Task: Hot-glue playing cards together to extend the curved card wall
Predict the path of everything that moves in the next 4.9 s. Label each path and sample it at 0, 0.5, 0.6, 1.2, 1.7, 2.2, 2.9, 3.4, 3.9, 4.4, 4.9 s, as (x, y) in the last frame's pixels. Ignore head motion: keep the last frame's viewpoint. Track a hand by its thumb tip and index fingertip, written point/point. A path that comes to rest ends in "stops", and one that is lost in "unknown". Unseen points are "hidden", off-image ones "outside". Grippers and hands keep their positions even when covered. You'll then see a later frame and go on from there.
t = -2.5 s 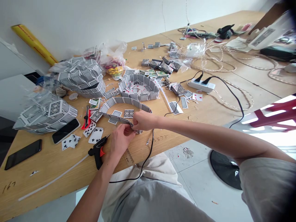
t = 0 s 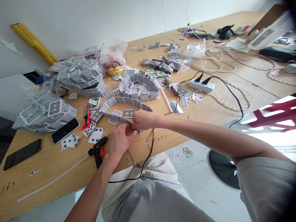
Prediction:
black hot glue gun: (97, 150) (97, 150) (97, 150) (97, 150) (97, 150) (97, 150) (99, 149) (100, 149) (102, 149) (108, 141) (113, 139)
curved playing-card wall: (117, 118) (118, 118) (118, 118) (118, 118) (118, 118) (115, 122) (119, 123) stops
left hand: (134, 131)/(131, 130) (134, 133)/(131, 131) (134, 133)/(131, 130) (135, 133)/(131, 130) (133, 132)/(131, 129) (129, 138)/(126, 136) (104, 153)/(100, 159) (102, 156)/(101, 160) (104, 158)/(105, 157) (112, 144)/(116, 143) (118, 140)/(123, 145)
right hand: (136, 127)/(137, 127) (137, 126)/(137, 126) (136, 126)/(136, 126) (136, 126)/(137, 127) (136, 127)/(137, 128) (135, 129)/(128, 123) (142, 129)/(134, 130) (142, 128)/(131, 124) (142, 125)/(134, 123) stops

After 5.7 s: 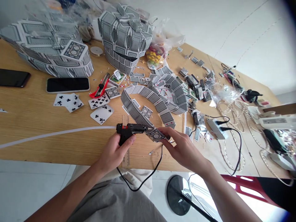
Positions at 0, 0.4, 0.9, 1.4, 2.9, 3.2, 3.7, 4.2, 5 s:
left hand: (135, 137)/(133, 140) (135, 137)/(133, 139) (135, 138)/(131, 142) (135, 138)/(131, 142) (133, 140)/(128, 145) (132, 140)/(125, 148) (131, 140)/(124, 149) (129, 140)/(122, 147) (128, 139)/(128, 145)

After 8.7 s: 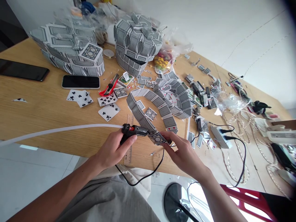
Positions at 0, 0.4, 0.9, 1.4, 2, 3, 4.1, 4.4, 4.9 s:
black hot glue gun: (131, 131) (132, 130) (132, 131) (132, 132) (129, 132) (132, 131) (108, 141) (114, 141) hidden
left hand: (136, 136)/(130, 144) (137, 135)/(130, 144) (137, 136)/(129, 145) (136, 137)/(129, 145) (133, 137)/(127, 143) (136, 136)/(129, 144) (113, 146)/(116, 149) (120, 148)/(120, 147) unknown
right hand: (164, 142)/(158, 135) (163, 143)/(158, 136) (163, 142)/(158, 135) (164, 142)/(159, 135) (164, 142)/(159, 135) (163, 143)/(157, 136) (150, 136)/(142, 124) (152, 134)/(144, 121) (154, 133)/(147, 124)

